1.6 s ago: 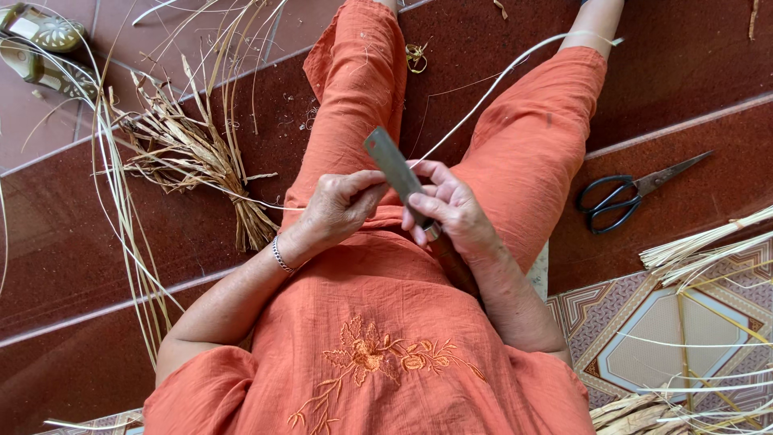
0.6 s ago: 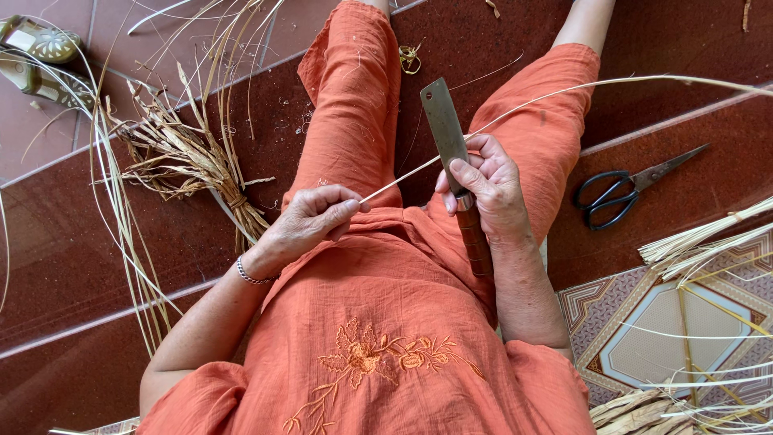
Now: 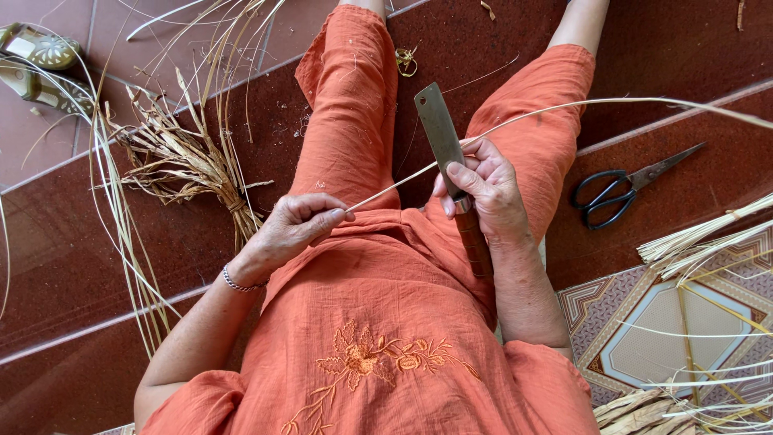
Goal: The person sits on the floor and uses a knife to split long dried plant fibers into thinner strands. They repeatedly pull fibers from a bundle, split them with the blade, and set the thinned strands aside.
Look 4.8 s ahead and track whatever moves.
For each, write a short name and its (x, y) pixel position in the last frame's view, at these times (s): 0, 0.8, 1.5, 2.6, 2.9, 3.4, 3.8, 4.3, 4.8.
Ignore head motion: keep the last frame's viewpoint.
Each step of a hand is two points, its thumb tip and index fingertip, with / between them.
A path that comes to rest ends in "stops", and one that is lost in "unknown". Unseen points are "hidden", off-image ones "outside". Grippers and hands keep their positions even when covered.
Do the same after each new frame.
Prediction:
knife with wooden handle: (459, 190) (467, 186) (426, 211) (419, 222) (417, 223) (425, 216) (432, 209) (431, 210) (421, 218)
thin pale fiber strand: (435, 164) (395, 157) (383, 169) (392, 190) (383, 196) (382, 196) (381, 196) (383, 197) (375, 199)
left hand: (342, 215)/(351, 222) (336, 195)/(337, 188) (361, 186)/(369, 163) (373, 206)/(378, 204) (371, 206)/(376, 204) (364, 211)/(368, 207) (358, 211)/(363, 203) (369, 213)/(373, 207) (359, 216)/(363, 209)
right hand: (453, 164)/(453, 154) (472, 160)/(460, 120) (420, 180)/(407, 160) (406, 194)/(404, 180) (402, 195)/(399, 181) (416, 184)/(415, 176) (422, 179)/(421, 171) (420, 180)/(420, 174) (411, 186)/(410, 176)

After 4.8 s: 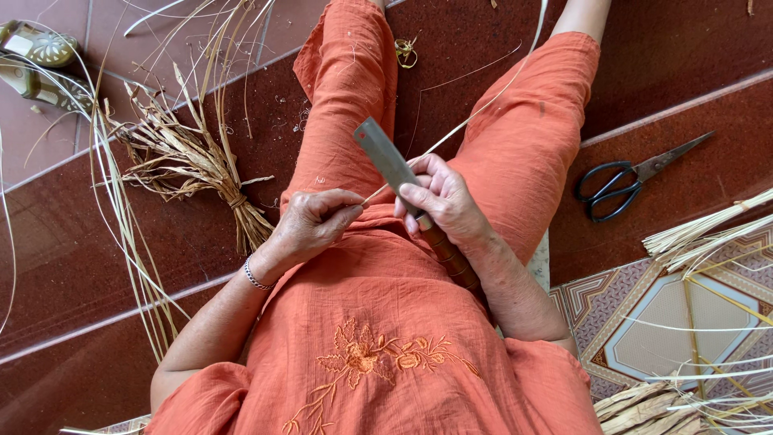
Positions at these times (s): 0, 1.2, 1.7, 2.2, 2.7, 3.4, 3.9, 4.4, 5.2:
knife with wooden handle: (420, 213) (421, 208) (439, 195) (421, 208) (410, 218) (413, 218) (433, 201) (437, 197) (442, 193)
right hand: (410, 180)/(409, 171) (410, 176)/(412, 168) (430, 162)/(431, 155) (409, 180)/(410, 168) (399, 188)/(398, 178) (400, 190)/(400, 179) (425, 171)/(426, 160) (427, 167)/(432, 156) (434, 161)/(437, 151)

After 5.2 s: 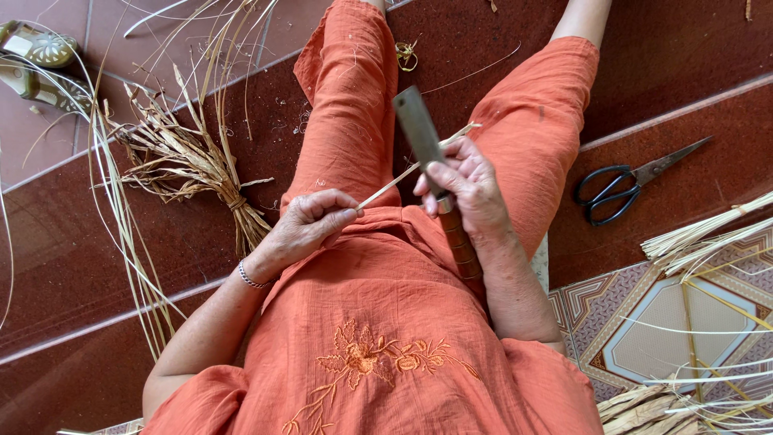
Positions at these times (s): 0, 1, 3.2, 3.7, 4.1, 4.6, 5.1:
knife with wooden handle: (442, 196) (464, 166) (495, 119) (496, 120) (497, 131) (490, 124) (486, 122)
thin pale fiber strand: (365, 203) (317, 257) outside (97, 233) stops
left hand: (353, 214)/(361, 213) (363, 235)/(364, 230) outside (87, 361)/(106, 330) (138, 134)/(150, 138) outside outside
right hand: (433, 165)/(436, 154) (479, 129)/(477, 123) (485, 76)/(483, 46) (485, 74)/(484, 44) (491, 88)/(489, 62) (490, 81)/(484, 65) (486, 86)/(481, 77)

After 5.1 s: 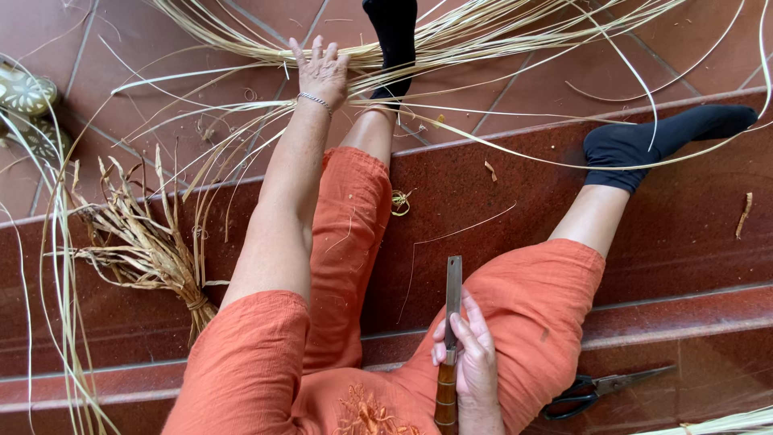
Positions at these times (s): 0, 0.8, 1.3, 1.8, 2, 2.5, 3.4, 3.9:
knife with wooden handle: (451, 350) outside outside outside outside outside (545, 430) (481, 393)
long flat pale fiber strip: hidden (272, 297) (304, 295) (281, 334) (276, 405) (268, 416) (278, 413) hidden
left hand: (347, 59)/(358, 38) (436, 344)/(437, 338) (463, 384)/(460, 372) (443, 427)/(435, 422) outside outside outside (193, 240)/(189, 251)
right hand: (458, 316)/(458, 286) (494, 416)/(496, 347) (513, 418)/(534, 380) outside outside outside (588, 426)/(624, 403) (493, 362)/(501, 326)

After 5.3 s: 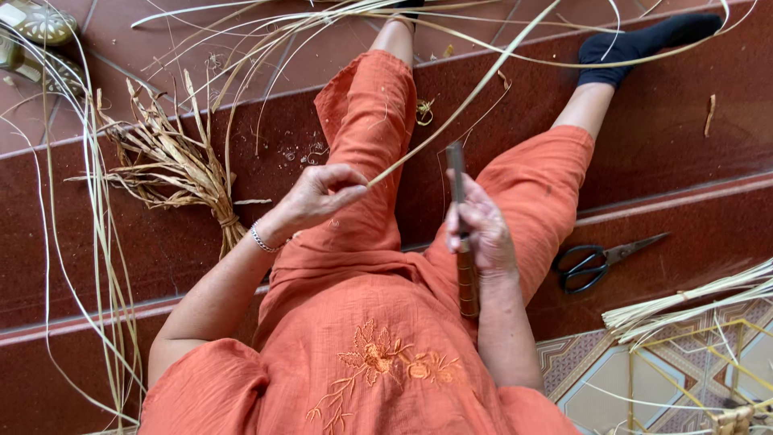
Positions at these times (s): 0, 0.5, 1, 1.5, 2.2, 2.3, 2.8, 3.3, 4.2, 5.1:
knife with wooden handle: (463, 232) (459, 236) (418, 269) (470, 247) (409, 300) (415, 294) (400, 301) (444, 283) (418, 292) (417, 277)
long flat pale fiber strip: (465, 103) (479, 169) (476, 187) (487, 196) (479, 214) (479, 217) (483, 215) (482, 219) (471, 223) (464, 202)
left hand: (364, 192)/(367, 189) (354, 249)/(359, 246) (377, 248)/(378, 245) (338, 268)/(338, 265) (359, 286)/(359, 282) (355, 289)/(355, 284) (352, 289)/(352, 283) (347, 286)/(347, 282) (358, 237)/(358, 239) (343, 274)/(342, 274)
right hand: (465, 206)/(454, 173) (458, 207)/(457, 176) (412, 248)/(405, 227) (476, 223)/(463, 196) (400, 277)/(400, 260) (407, 272)/(407, 255) (388, 281)/(385, 262) (442, 260)/(440, 240) (413, 266)/(411, 252) (410, 250)/(411, 236)

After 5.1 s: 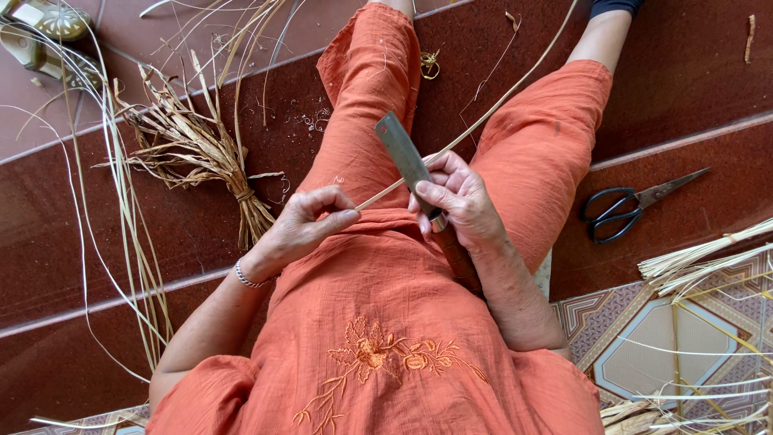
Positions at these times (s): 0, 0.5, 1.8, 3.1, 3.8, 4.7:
knife with wooden handle: (432, 211) (454, 178) (433, 190) (411, 197) (440, 184) (459, 163)
long flat pale fiber strip: (477, 124) (471, 114) (457, 120) (443, 116) (461, 119) (447, 125)
left hand: (355, 216)/(355, 217) (303, 240)/(305, 245) (326, 218)/(328, 228) (349, 197)/(353, 193) (335, 205)/(329, 204) (270, 227)/(271, 227)
right hand: (422, 182)/(422, 170) (447, 145)/(449, 133) (427, 160)/(428, 147) (400, 168)/(402, 158) (435, 150)/(439, 139) (455, 131)/(461, 121)

